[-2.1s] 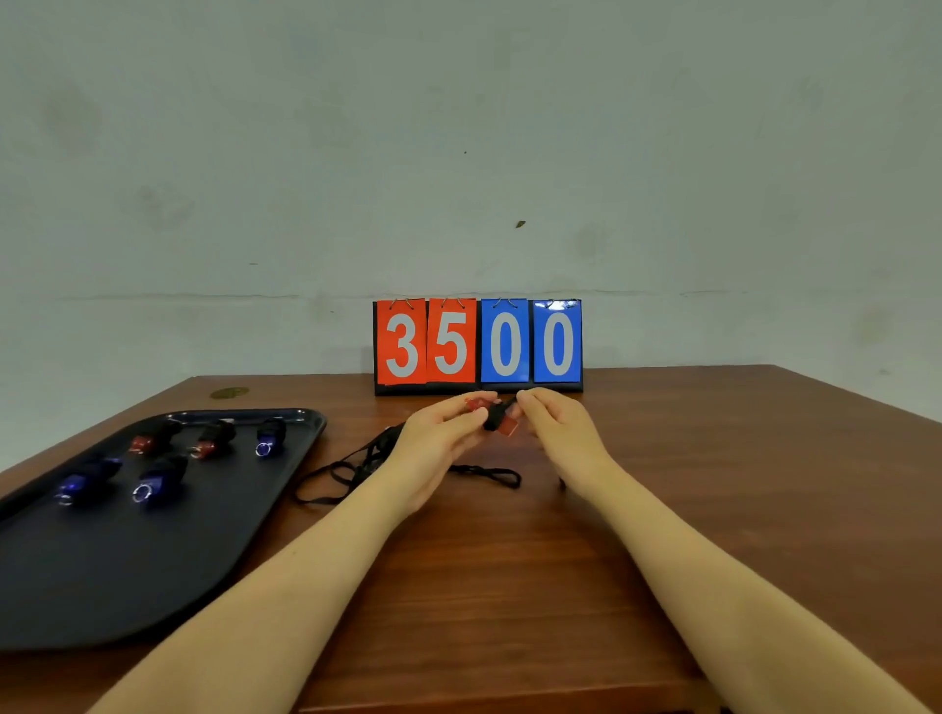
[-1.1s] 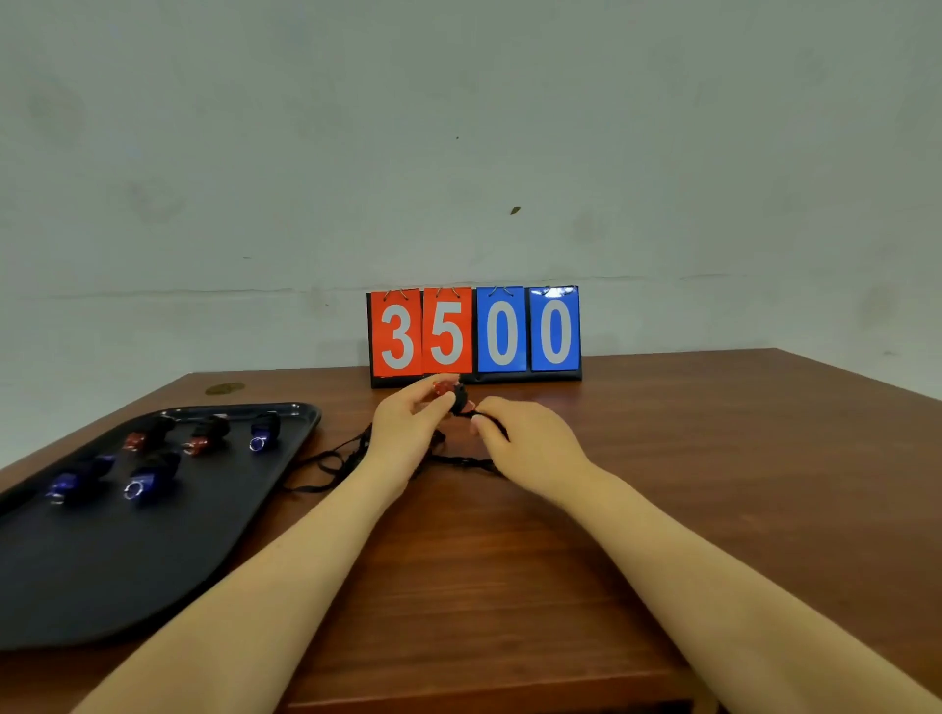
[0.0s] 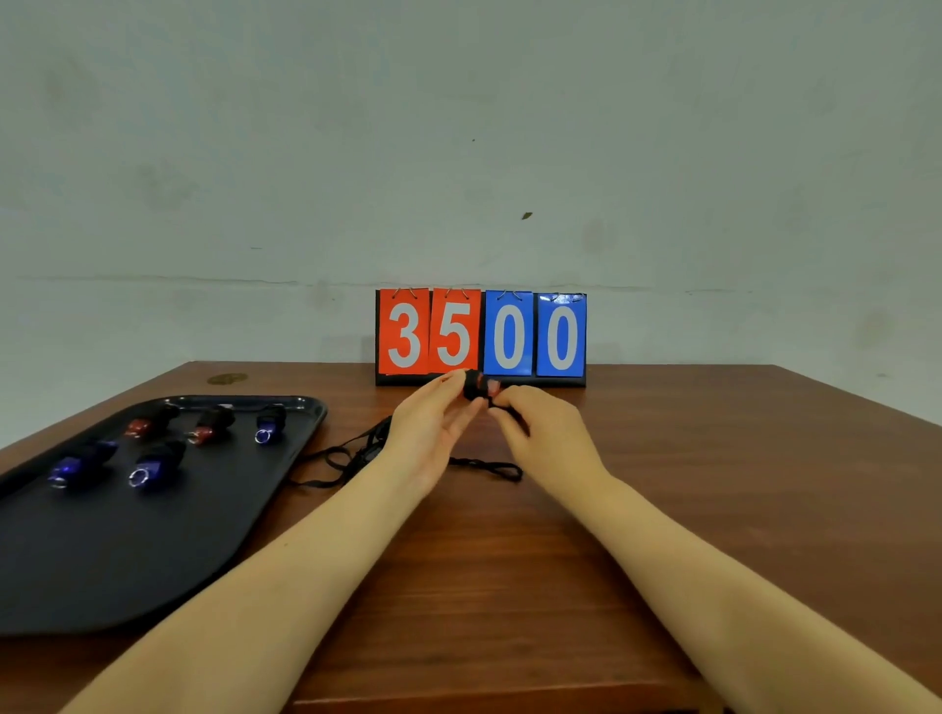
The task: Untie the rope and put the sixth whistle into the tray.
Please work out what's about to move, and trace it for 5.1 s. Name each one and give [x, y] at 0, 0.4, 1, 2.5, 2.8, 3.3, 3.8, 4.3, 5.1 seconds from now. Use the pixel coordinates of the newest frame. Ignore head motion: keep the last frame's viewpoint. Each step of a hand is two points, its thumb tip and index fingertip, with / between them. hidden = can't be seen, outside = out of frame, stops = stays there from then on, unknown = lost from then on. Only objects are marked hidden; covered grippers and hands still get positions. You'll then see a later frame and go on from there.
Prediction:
red whistle with black lanyard: [475, 386] [487, 389] [487, 397] [485, 400] [491, 401] [488, 422] [489, 425] [477, 419] [487, 411]
left hand: [463, 375]/[471, 365] [475, 384]/[479, 362] [480, 388]/[488, 369] [471, 392]/[484, 374] [475, 396]/[489, 379] [480, 397]/[492, 423] [493, 396]/[508, 420] [480, 394]/[497, 414] [498, 386]/[517, 404]
right hand: [489, 409]/[487, 401] [499, 402]/[497, 396] [506, 405]/[499, 402] [504, 402]/[492, 394] [508, 400]/[498, 397] [506, 407]/[495, 406] [504, 401]/[492, 401] [493, 401]/[491, 404] [509, 392]/[497, 410]

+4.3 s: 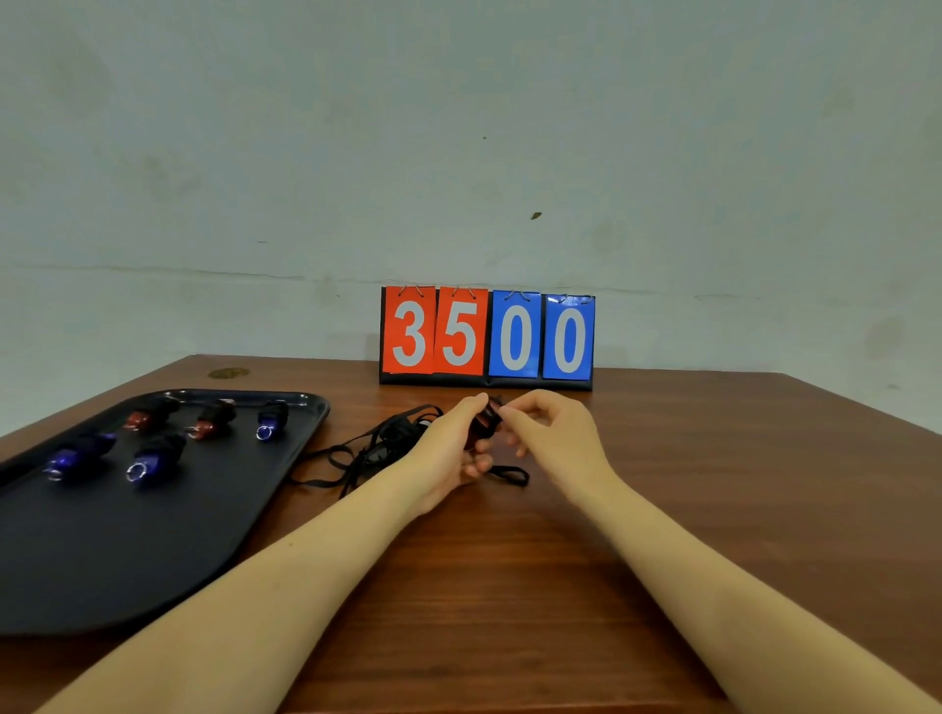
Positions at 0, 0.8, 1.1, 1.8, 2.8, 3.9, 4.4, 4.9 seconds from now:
red whistle with black lanyard: [484, 421] [495, 414] [488, 410] [470, 401] [483, 409] [498, 426] [485, 415] [485, 415]
left hand: [488, 396]/[504, 417] [508, 388]/[525, 407] [492, 380]/[507, 414] [469, 364]/[507, 383] [478, 376]/[495, 404] [481, 386]/[494, 406] [490, 384]/[505, 413] [490, 381]/[509, 413]

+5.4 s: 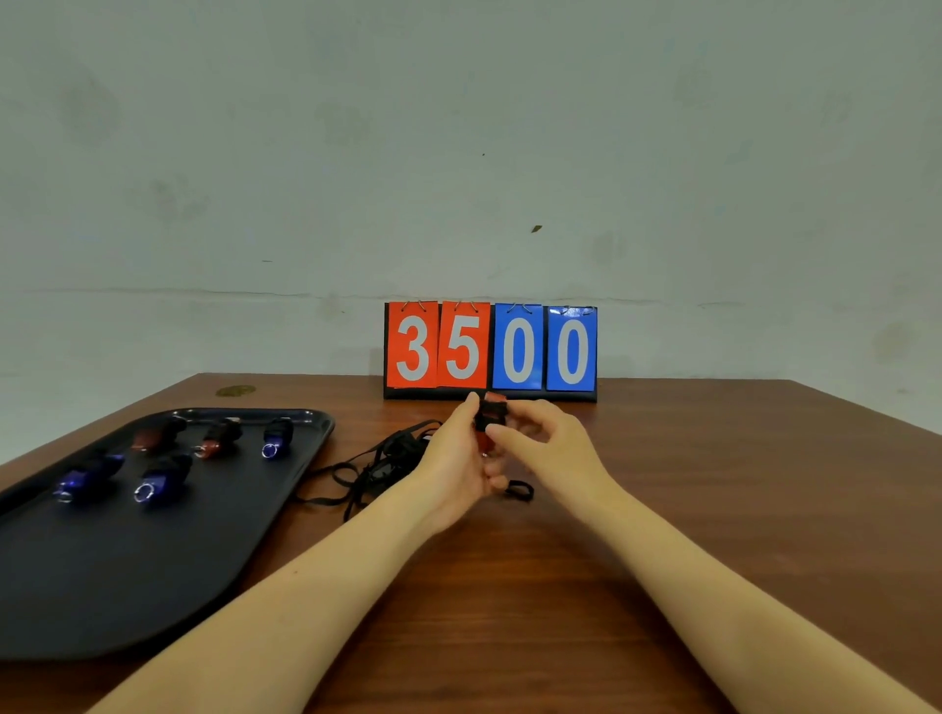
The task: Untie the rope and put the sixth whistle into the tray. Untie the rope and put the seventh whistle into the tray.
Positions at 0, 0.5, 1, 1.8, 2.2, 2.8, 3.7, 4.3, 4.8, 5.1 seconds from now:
red whistle with black lanyard: [490, 418] [512, 427] [285, 474] [235, 479] stops
tangled bunch of black whistles and lanyards: [397, 456] [397, 456] [397, 456] [397, 456] [397, 456] [397, 456] [473, 455] [505, 452] [487, 464] [489, 465]
left hand: [477, 394]/[520, 416] [437, 384]/[445, 379] [31, 480]/[40, 477] outside outside [356, 456]/[373, 452] [457, 423]/[468, 418] [447, 427]/[451, 425] [470, 435]/[472, 415] [470, 415]/[476, 410]
right hand: [490, 424]/[493, 404] [513, 416]/[511, 405] [279, 459]/[289, 451] [238, 457]/[262, 468] [229, 469]/[248, 435] [484, 470]/[469, 455] [503, 422]/[493, 444] [594, 407]/[580, 413] [506, 434]/[497, 424] [499, 420]/[491, 426]

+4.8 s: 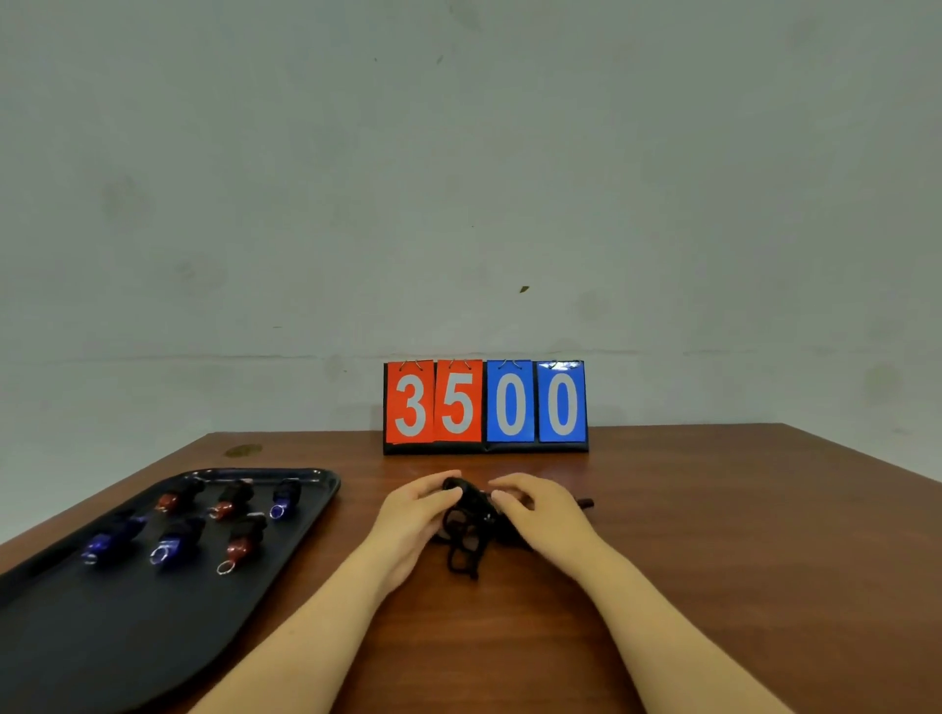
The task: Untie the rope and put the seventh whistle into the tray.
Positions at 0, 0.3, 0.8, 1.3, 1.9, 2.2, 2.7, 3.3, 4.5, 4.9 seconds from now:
tangled bunch of black whistles and lanyards: [477, 520] [478, 521] [471, 525] [481, 497] [457, 523] [496, 502] [482, 488] [466, 525] [496, 532] [546, 513]
left hand: [459, 493]/[462, 472] [458, 473]/[464, 468] [452, 466]/[462, 454] [411, 452]/[409, 446] [439, 432]/[446, 422] [394, 433]/[395, 424] [359, 449]/[357, 442] [375, 473]/[399, 473] [439, 486]/[426, 484] [447, 427]/[458, 422]
right hand: [493, 490]/[485, 481] [484, 478]/[477, 484] [474, 501]/[479, 519] [585, 445]/[568, 454] [448, 496]/[439, 501] [492, 454]/[482, 464] [596, 439]/[574, 454] [548, 477]/[568, 449] [522, 500]/[538, 524] [453, 505]/[449, 496]

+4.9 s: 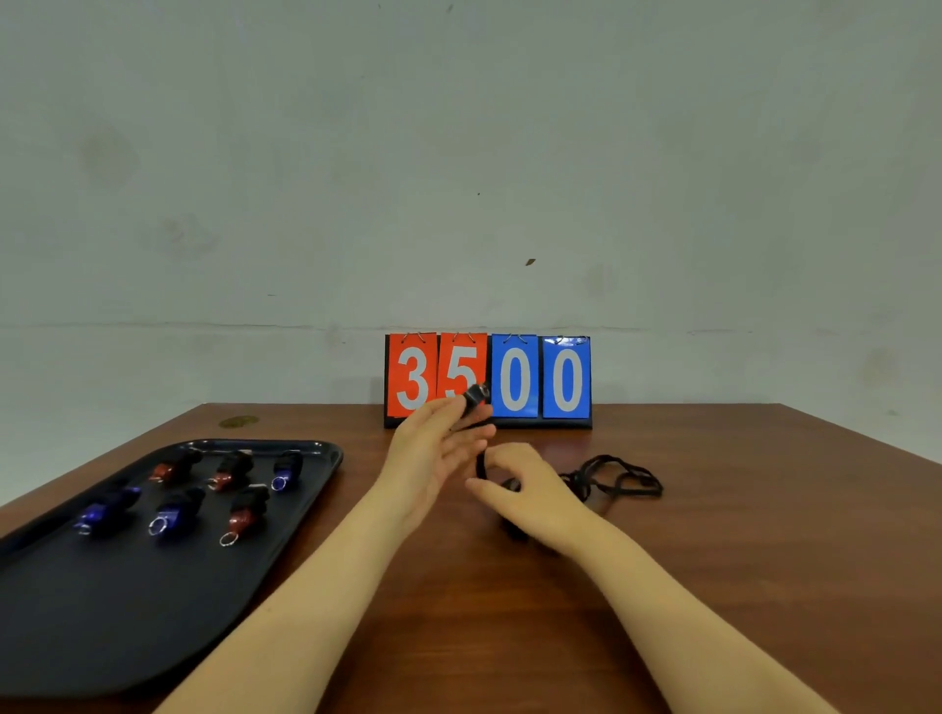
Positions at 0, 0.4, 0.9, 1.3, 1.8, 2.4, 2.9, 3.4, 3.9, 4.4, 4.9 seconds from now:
tangled bunch of black whistles and lanyards: [559, 487] [544, 486] [576, 524] [580, 535] [511, 524] [500, 470] [538, 457] [546, 474] [467, 515] [476, 490] [519, 439]
left hand: [460, 398]/[471, 394] [363, 403]/[362, 403] [407, 458]/[391, 443] [462, 420]/[467, 450] [412, 407]/[423, 406] [372, 412]/[393, 413] [406, 412]/[423, 419] [468, 456]/[469, 479] [422, 400]/[438, 408] [391, 399]/[411, 407] [360, 410]/[379, 419]
right hand: [466, 478]/[460, 469] [566, 390]/[565, 407] [532, 411]/[515, 435] [508, 439]/[511, 468] [468, 487]/[500, 507] [517, 447]/[506, 461] [563, 429]/[554, 435] [560, 430]/[572, 455] [474, 470]/[469, 459] [482, 453]/[471, 442] [564, 407]/[551, 401]

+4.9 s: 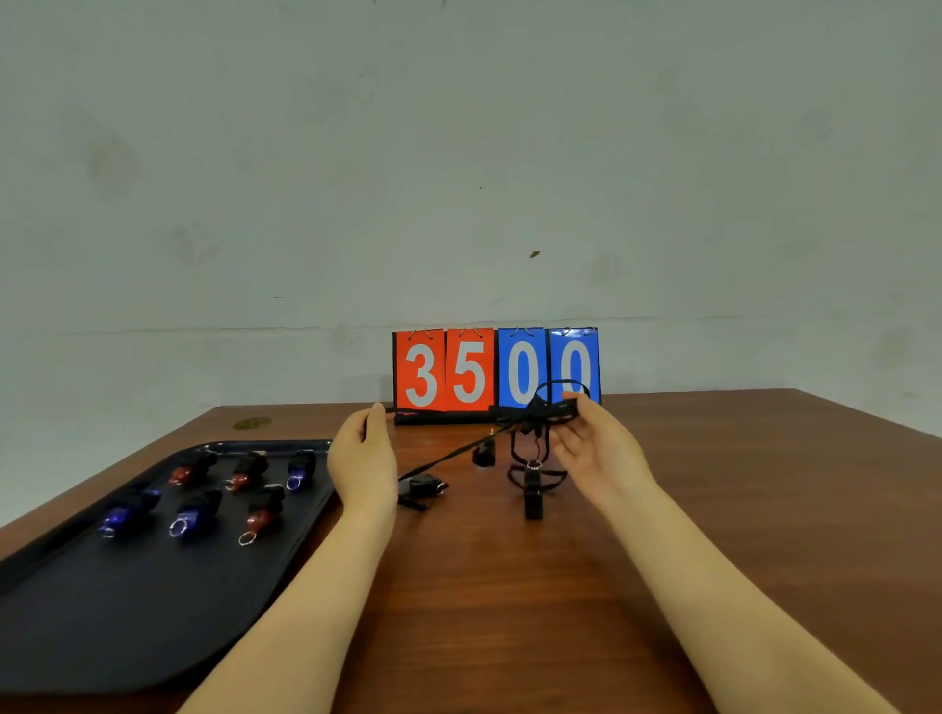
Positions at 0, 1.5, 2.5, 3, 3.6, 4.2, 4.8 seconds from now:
tangled bunch of black whistles and lanyards: [528, 433] [528, 461] [498, 458] [516, 465] [546, 470] [561, 487] [498, 494]
left hand: [370, 408]/[390, 417] [511, 438]/[508, 459] [478, 413]/[491, 426] [456, 397]/[467, 402] [408, 433]/[417, 444] [562, 495]/[558, 479] [415, 396]/[424, 391]
right hand: [573, 399]/[560, 394] [575, 392]/[554, 391] [511, 423]/[508, 442] [598, 397]/[583, 416] [617, 420]/[610, 419] [601, 401]/[592, 412] [576, 400]/[575, 410]

